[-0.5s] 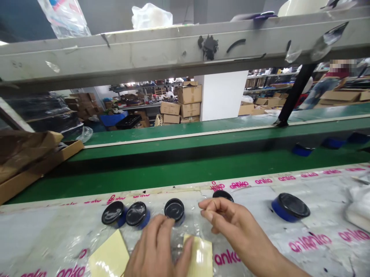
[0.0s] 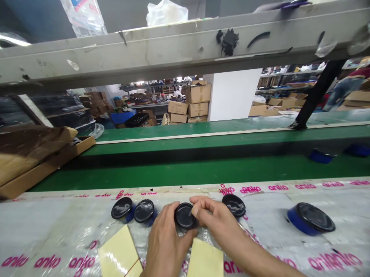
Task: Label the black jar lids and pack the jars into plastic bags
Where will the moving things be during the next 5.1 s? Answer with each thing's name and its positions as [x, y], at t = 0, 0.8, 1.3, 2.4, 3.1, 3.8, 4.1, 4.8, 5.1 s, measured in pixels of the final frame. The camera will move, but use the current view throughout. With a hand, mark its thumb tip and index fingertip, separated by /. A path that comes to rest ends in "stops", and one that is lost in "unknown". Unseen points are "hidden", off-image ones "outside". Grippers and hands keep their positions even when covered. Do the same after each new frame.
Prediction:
left hand: [187, 227]/[181, 205] [190, 230]/[179, 206] [183, 214]/[187, 223] [190, 232]/[178, 201] [189, 232]/[188, 206] [189, 233]/[187, 206] [189, 232]/[187, 206] [190, 230]/[188, 208] [190, 229]/[187, 208]
right hand: [195, 209]/[199, 219] [188, 209]/[191, 219] stops

